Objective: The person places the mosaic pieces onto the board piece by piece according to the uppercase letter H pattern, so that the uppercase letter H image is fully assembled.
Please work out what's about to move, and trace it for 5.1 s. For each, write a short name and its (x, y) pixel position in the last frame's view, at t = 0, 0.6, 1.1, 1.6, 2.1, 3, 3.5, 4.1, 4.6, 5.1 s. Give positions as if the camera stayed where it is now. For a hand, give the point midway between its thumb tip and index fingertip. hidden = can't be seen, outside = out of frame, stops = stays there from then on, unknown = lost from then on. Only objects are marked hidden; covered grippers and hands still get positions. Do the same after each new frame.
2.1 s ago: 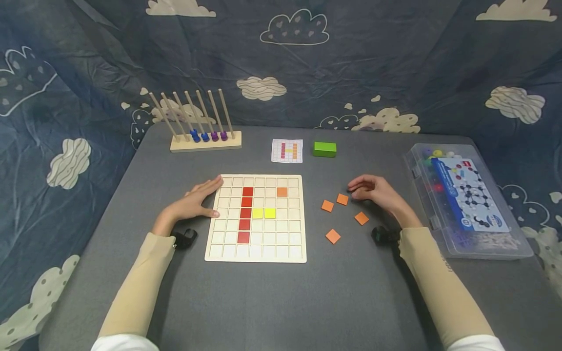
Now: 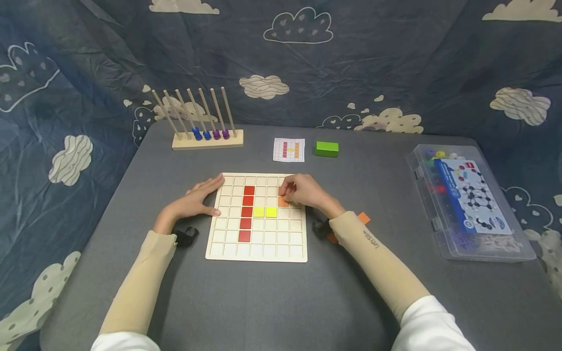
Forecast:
orange square mosaic tile: (329, 205) (329, 205) (329, 205) (328, 205) (314, 203) (283, 213) stops
orange square mosaic tile: (364, 217) (364, 217) (364, 217) (364, 217) (364, 217) (364, 217) (364, 217) (364, 217) (364, 219) (337, 213)
right hand: (292, 196) (339, 188) (347, 195) (335, 205) (321, 201) (299, 205) (355, 199) (371, 209) (369, 217) (344, 209)

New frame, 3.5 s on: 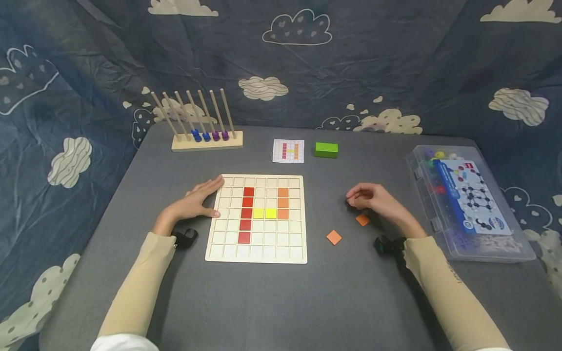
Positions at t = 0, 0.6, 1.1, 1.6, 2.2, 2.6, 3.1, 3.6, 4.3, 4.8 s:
orange square mosaic tile: (363, 219) (363, 219) (364, 220) (337, 214) (282, 225) stops
orange square mosaic tile: (334, 237) (334, 237) (334, 237) (334, 237) (334, 237) (334, 237) (334, 237) (334, 237) (334, 238) (311, 232)
right hand: (355, 200) (371, 210) (368, 218) (344, 210) (292, 220) (294, 218) (335, 208) (349, 214) (342, 237) (319, 228)

